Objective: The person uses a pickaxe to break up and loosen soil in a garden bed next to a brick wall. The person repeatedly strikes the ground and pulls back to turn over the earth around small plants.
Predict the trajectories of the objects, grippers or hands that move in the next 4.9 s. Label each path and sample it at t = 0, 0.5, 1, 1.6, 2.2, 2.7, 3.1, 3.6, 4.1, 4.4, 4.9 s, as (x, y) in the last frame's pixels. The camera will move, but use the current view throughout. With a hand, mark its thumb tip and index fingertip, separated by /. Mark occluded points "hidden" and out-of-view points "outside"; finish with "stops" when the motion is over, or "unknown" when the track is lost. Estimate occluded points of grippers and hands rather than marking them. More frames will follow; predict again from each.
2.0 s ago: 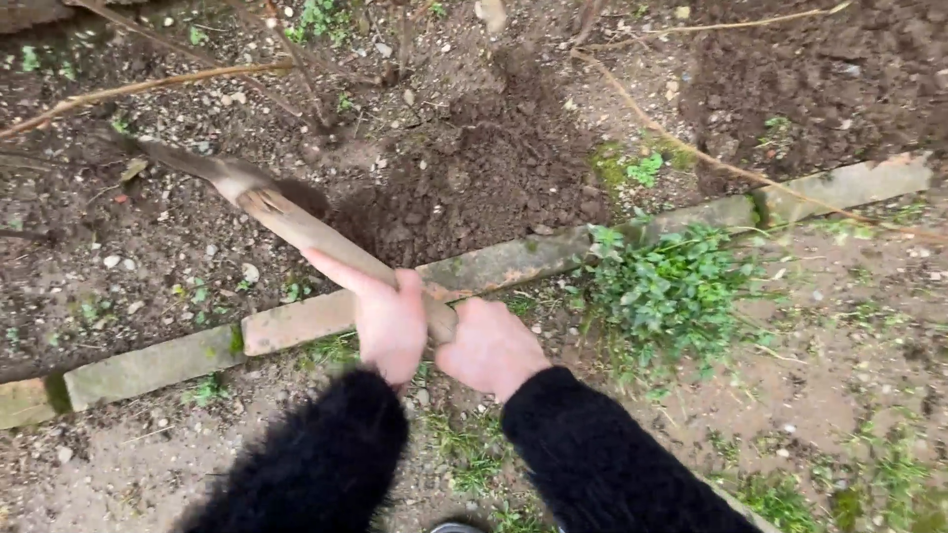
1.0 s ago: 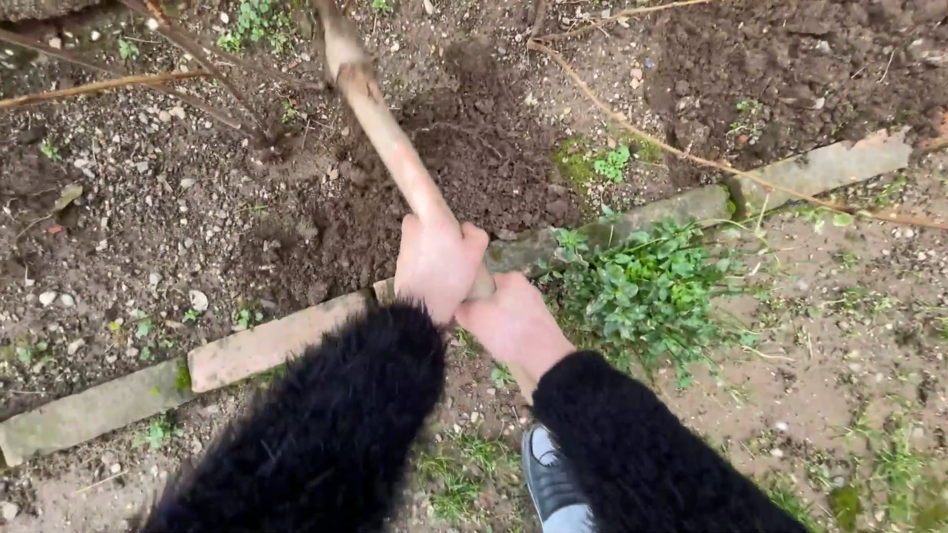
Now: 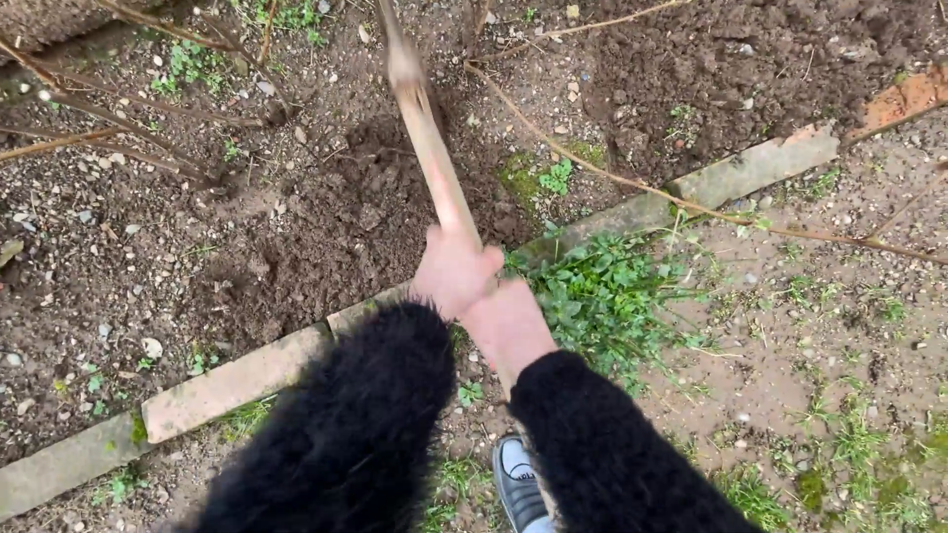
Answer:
wooden-handled pickaxe: (438, 170) (441, 211) (386, 241) (394, 262) (423, 277) (420, 305) (544, 146) outside outside outside outside
left hand: (490, 251)/(443, 217) (504, 330)/(434, 241) (470, 364)/(386, 272) (450, 304)/(411, 283) (495, 322)/(449, 312) (500, 338)/(448, 344) (632, 221)/(514, 200) outside/(810, 194) outside outside outside
right hand: (467, 313)/(476, 326) (471, 364)/(481, 381) (447, 428)/(460, 435) (482, 522)/(495, 524) (567, 507)/(585, 511) outside outside/(695, 514) outside outside outside outside

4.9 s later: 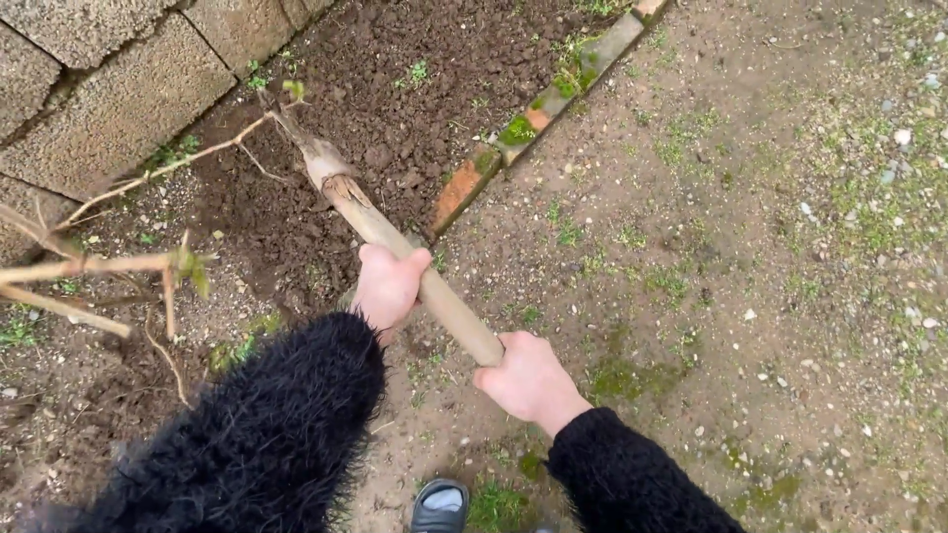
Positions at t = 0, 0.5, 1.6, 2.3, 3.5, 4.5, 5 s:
wooden-handled pickaxe: (382, 235) (413, 170) (270, 108) (240, 140) (169, 203) (171, 154) (195, 151)
left hand: (425, 255)/(392, 259) (455, 183)/(419, 200) (308, 107)/(297, 139) (277, 133)/(275, 165) (226, 203)/(183, 233) (206, 143)/(172, 183) (230, 138)/(195, 183)
right hand: (470, 383)/(489, 379) (530, 274)/(541, 275) (403, 126)/(407, 130) (347, 116)/(364, 123) (307, 186)/(305, 193) (262, 137)/(276, 141) (278, 129)/(291, 133)

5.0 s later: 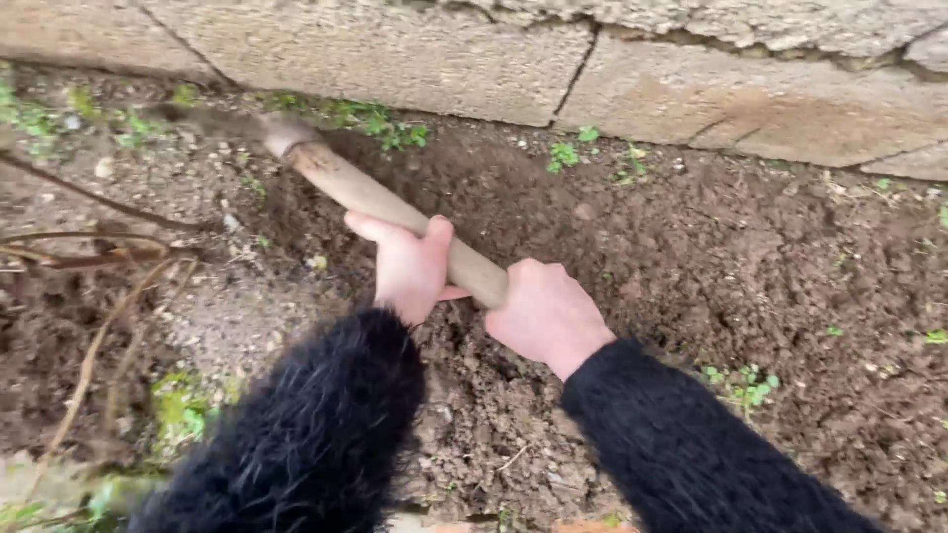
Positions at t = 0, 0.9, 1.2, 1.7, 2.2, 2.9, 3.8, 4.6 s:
wooden-handled pickaxe: (378, 203) (306, 251) (272, 211) (330, 375) (278, 347) (307, 475) (272, 476) (269, 478)
left hand: (440, 220)/(342, 219) (366, 306)/(270, 261) (351, 279)/(330, 253) (392, 421)/(305, 388) (330, 388)/(253, 355) (240, 440)/(163, 473) (199, 437)/(96, 476) (186, 434)/(65, 476)
right hand: (497, 314)/(510, 305) (378, 409)/(412, 420) (388, 389)/(403, 386) outside (376, 515)/(389, 514) (412, 506)/(417, 501) (349, 516)/(363, 501) (337, 532)/(355, 512)

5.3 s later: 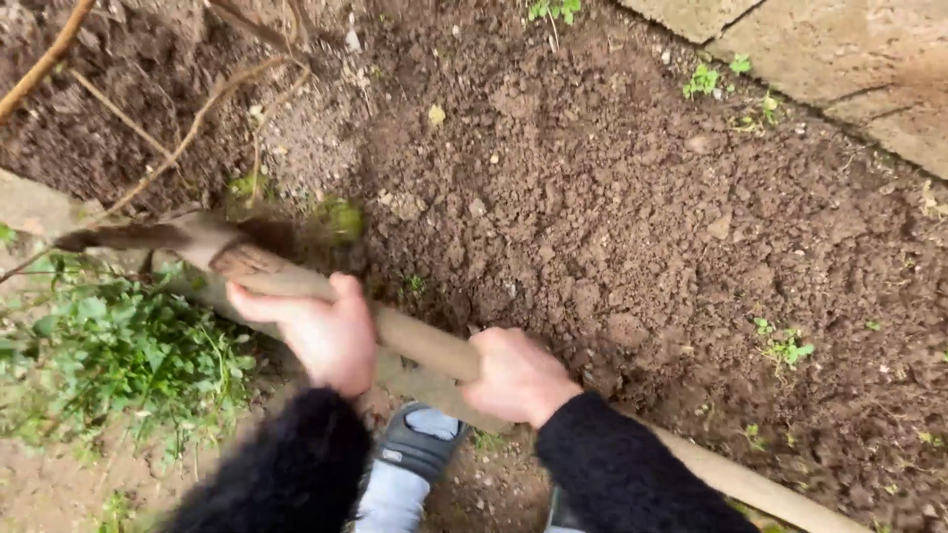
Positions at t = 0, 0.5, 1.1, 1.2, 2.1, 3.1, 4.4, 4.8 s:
wooden-handled pickaxe: (400, 332) (430, 333) (396, 275) (425, 290) (427, 246) (486, 135) (379, 28) (413, 94)
left hand: (335, 272)/(241, 281) (383, 285)/(295, 286) (349, 237)/(272, 250) (378, 254)/(290, 263) (443, 247)/(349, 231) (521, 206)/(441, 111) (416, 100)/outside (454, 170)/(369, 79)
right hand: (470, 394)/(469, 388) (469, 394)/(505, 392) (485, 320)/(486, 324) (511, 341)/(511, 346) (544, 381)/(554, 375) (521, 330)/(540, 342) (423, 210)/(424, 213) (465, 298)/(470, 295)

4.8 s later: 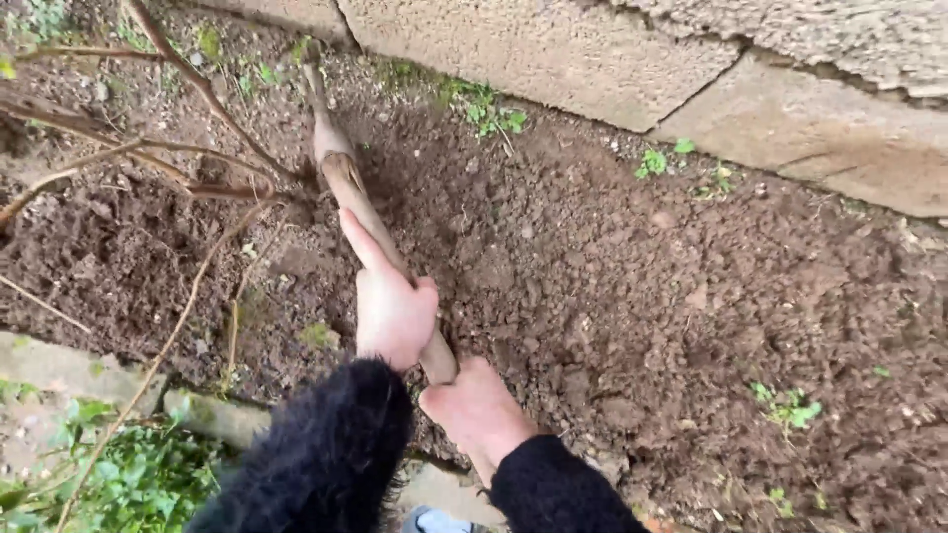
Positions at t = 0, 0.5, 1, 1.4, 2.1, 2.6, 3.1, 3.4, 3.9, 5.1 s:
wooden-handled pickaxe: (370, 225) (363, 232) (385, 248) (491, 252) (532, 270) (593, 281) (568, 297) (606, 297) (597, 431) outside
left hand: (418, 284)/(330, 215) (408, 288)/(324, 219) (439, 298)/(330, 236) (531, 307)/(454, 237) (568, 313)/(505, 266) (638, 360)/(553, 276) (599, 366)/(529, 288) (636, 376)/(556, 282) outside/(541, 416) outside
right hand: (441, 404)/(445, 403) (429, 401)/(429, 404) (469, 418)/(468, 414) (536, 415)/(537, 409) (587, 432)/(591, 428) (631, 485)/(635, 491) (606, 495)/(607, 495) outside/(625, 527) outside outside

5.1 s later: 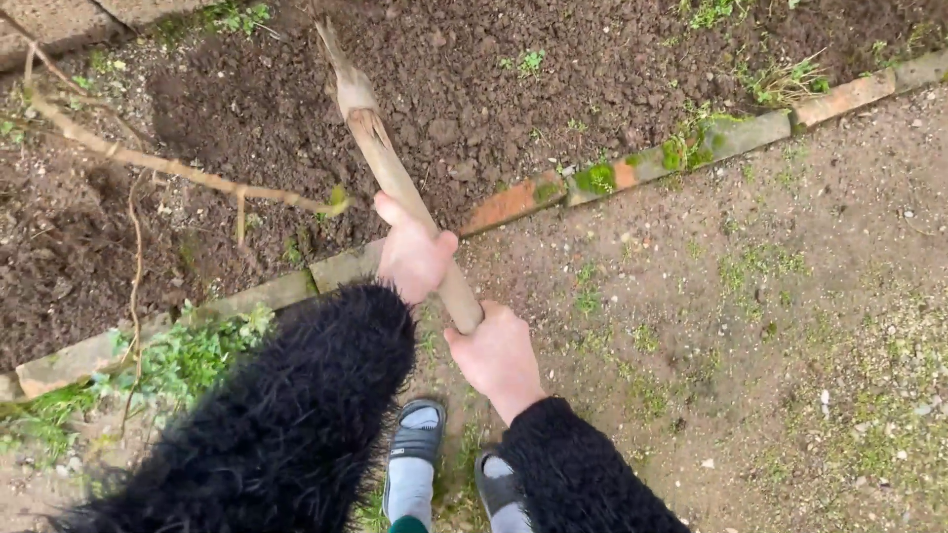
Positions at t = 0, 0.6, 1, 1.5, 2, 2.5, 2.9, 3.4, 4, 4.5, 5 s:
wooden-handled pickaxe: (397, 181) (408, 305) (314, 386) (76, 512) outside outside outside outside (22, 233) (7, 142) (57, 225)
left hand: (443, 238)/(382, 196) (469, 339)/(403, 317) (381, 407)/(310, 395) outside/(76, 519) outside outside outside outside (66, 275)/(28, 239) (42, 190)/outside (79, 264)/(41, 219)
right hand: (446, 335)/(464, 329) (498, 438)/(505, 421) (431, 502)/(441, 476) outside outside (29, 431)/(73, 414) outside/(7, 433) outside/(23, 406) (32, 372)/(75, 359) (47, 271)/(85, 263) (90, 339)/(103, 335)

